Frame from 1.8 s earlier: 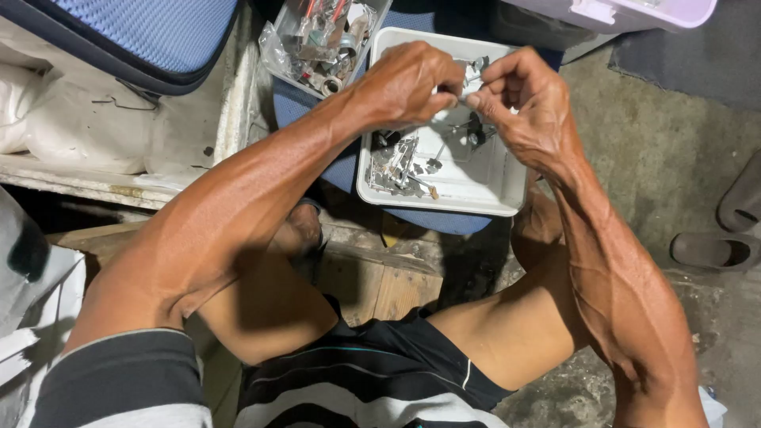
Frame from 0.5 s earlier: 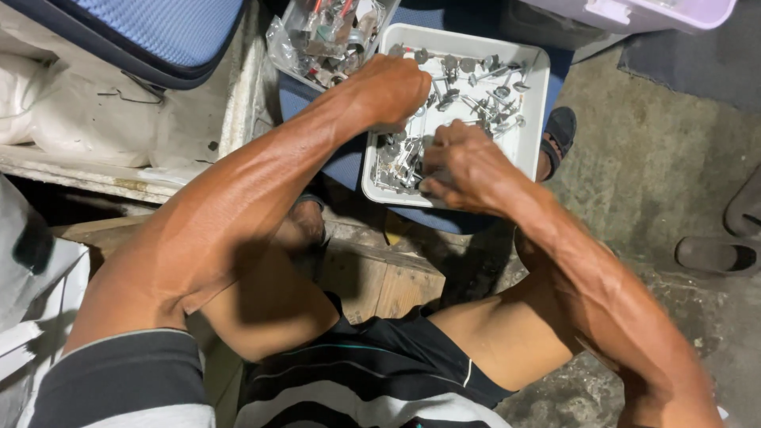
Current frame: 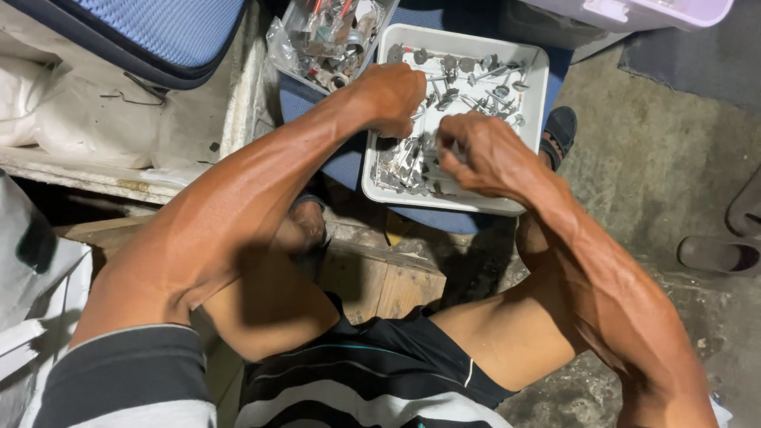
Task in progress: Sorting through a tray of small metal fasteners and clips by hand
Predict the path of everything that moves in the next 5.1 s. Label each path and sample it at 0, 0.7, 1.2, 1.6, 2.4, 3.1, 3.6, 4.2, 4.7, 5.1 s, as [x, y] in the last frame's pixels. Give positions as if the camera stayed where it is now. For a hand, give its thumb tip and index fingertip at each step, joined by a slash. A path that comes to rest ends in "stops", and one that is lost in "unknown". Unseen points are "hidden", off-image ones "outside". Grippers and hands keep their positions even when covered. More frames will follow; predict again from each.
small silver disc-headed pin: hidden [471, 101] [476, 101] [492, 96] [517, 86] [510, 63] [500, 64] [488, 75] [496, 67] hidden
left hand: [391, 125]/[400, 123] [440, 132]/[429, 123] [405, 139]/[416, 149] [382, 105]/[408, 122] [456, 61]/[462, 68] [461, 80]/[462, 77] [465, 84]/[471, 75] [473, 77]/[473, 72] [459, 71]/[468, 63] [436, 88]/[435, 94]
right hand: [450, 148]/[452, 157] [475, 108]/[478, 93] [480, 109]/[482, 104] [497, 100]/[503, 95] [523, 88]/[521, 88] [502, 69]/[511, 58] [512, 70]/[518, 55] [484, 78]/[484, 68] [500, 78]/[504, 53] [506, 97]/[498, 75]

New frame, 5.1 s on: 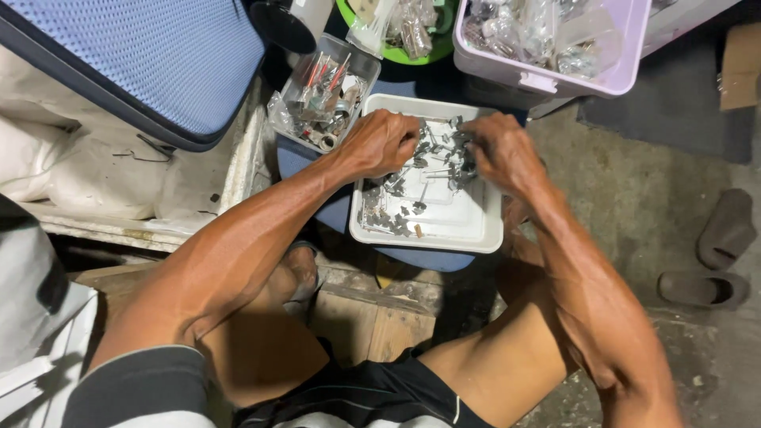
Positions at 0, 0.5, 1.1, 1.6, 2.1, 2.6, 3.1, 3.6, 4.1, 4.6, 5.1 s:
left hand: [412, 142]/[412, 147] [398, 132]/[398, 138] [392, 138]/[399, 138] [405, 127]/[403, 132] [403, 117]/[412, 119] [422, 124]/[419, 122] [420, 119]/[420, 122] [431, 119]/[436, 121] [447, 139]/[452, 139] [410, 143]/[409, 142] [412, 147]/[403, 142]
right hand: [472, 148]/[464, 131] [456, 176]/[449, 163] [466, 159]/[463, 150] [455, 158]/[452, 156] [455, 144]/[451, 139] [458, 146]/[455, 143] [457, 146]/[453, 143] [454, 141]/[447, 137] [456, 146]/[458, 145] [466, 165]/[464, 144] [471, 164]/[465, 151]

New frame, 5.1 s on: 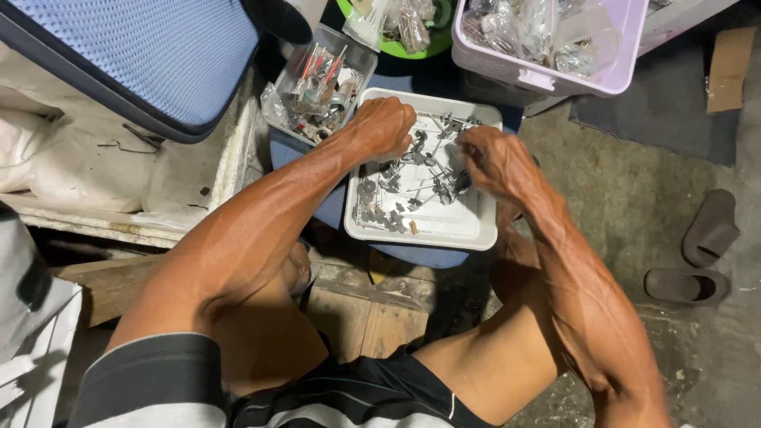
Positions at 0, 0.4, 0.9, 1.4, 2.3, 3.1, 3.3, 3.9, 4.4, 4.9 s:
thin metal pin with dark head: hidden hidden hidden hidden [450, 128] [449, 142] [448, 148] hidden hidden hidden
left hand: [407, 142]/[398, 137] [404, 137]/[393, 136] [411, 153]/[413, 155] [407, 152]/[402, 155] [426, 146]/[422, 150] [438, 136]/[430, 146] [419, 135]/[412, 141] [400, 172]/[398, 168] [388, 182]/[388, 168] [391, 209]/[394, 193]
right hand: [467, 160]/[461, 147] [464, 150]/[454, 142] [471, 151]/[465, 129] [474, 156]/[474, 154] [460, 141]/[457, 129] [445, 147]/[454, 139] [459, 158]/[465, 150] [467, 184]/[465, 188] [445, 181]/[442, 180] [439, 179]/[444, 179]

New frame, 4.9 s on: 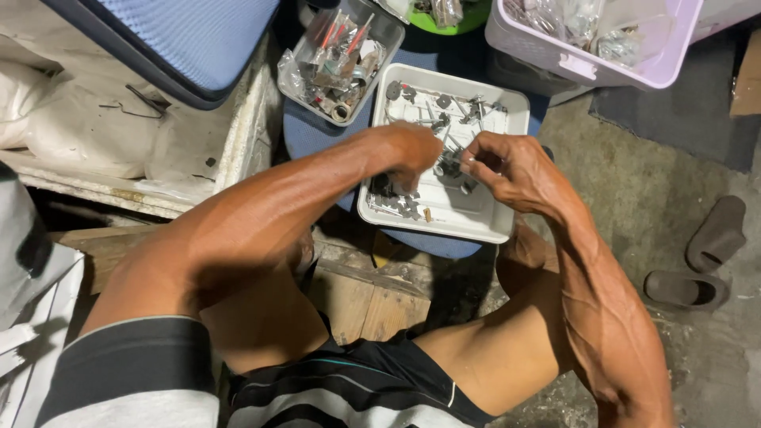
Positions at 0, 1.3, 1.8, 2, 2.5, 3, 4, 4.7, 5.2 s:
left hand: [405, 194]/[410, 177] [434, 175]/[437, 167] [442, 136]/[437, 144] [454, 124]/[448, 133] [423, 100]/[437, 99] [421, 127]/[420, 128] [470, 147]/[460, 150] [453, 121]/[449, 130] [452, 120]/[454, 132]
right hand: [464, 166]/[468, 166] [498, 152]/[490, 145] [482, 154]/[473, 138] [488, 149]/[482, 125] [498, 136]/[506, 134] [443, 150]/[448, 138] [491, 144]/[485, 139] [490, 147]/[486, 135] [483, 150]/[481, 139]

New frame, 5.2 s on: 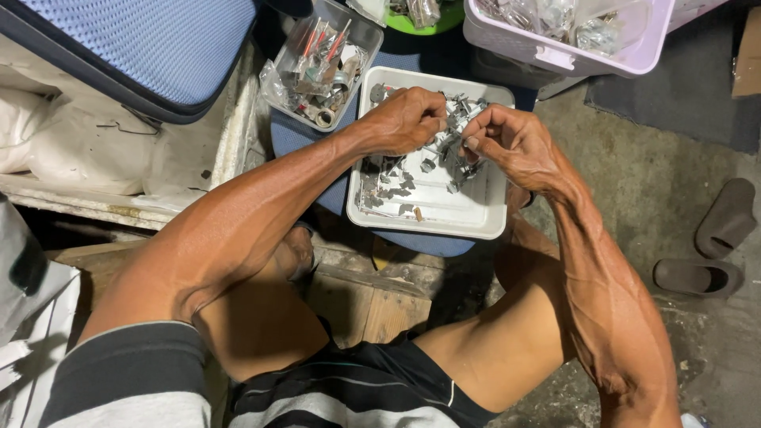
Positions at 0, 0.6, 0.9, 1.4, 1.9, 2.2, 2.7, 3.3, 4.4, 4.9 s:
left hand: [435, 119]/[437, 130] [424, 167]/[425, 163] [441, 163]/[439, 156] [455, 121]/[444, 110] [447, 130]/[444, 135] [447, 130]/[441, 138] [426, 131]/[422, 137] [459, 143]/[453, 129] [424, 108]/[431, 109] [441, 148]/[449, 154]
right hand: [465, 147]/[462, 136] [476, 137]/[472, 123] [464, 153]/[458, 137] [468, 133]/[464, 136] [463, 134]/[467, 130] [454, 134]/[457, 124] [450, 197]/[451, 179] [477, 149]/[478, 144] [465, 169]/[470, 169] [481, 156]/[478, 146]

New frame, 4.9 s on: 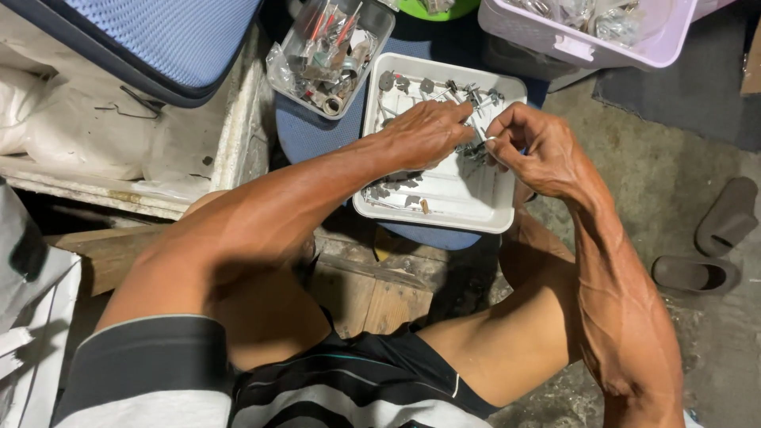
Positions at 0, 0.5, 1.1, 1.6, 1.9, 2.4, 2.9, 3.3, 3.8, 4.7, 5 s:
silver metal pin: hidden hidden hidden hidden hidden hidden [459, 123] [484, 124] [480, 131] [487, 124] [475, 127]
left hand: [450, 139]/[458, 145] [470, 125]/[479, 128] [459, 119]/[461, 129] [483, 117]/[466, 117] [460, 115]/[458, 123] [444, 118]/[443, 121] [443, 128]/[453, 132] [459, 130]/[456, 139] [462, 131]/[453, 136] [434, 96]/[446, 100] [417, 100]/[426, 104]
right hand: [493, 148]/[489, 137] [479, 141]/[477, 124] [493, 128]/[498, 112] [481, 120]/[492, 116] [483, 131]/[484, 127] [491, 136]/[490, 113] [474, 142]/[472, 132] [495, 129]/[494, 107] [482, 138]/[481, 125] [490, 121]/[495, 117] [488, 125]/[480, 135]

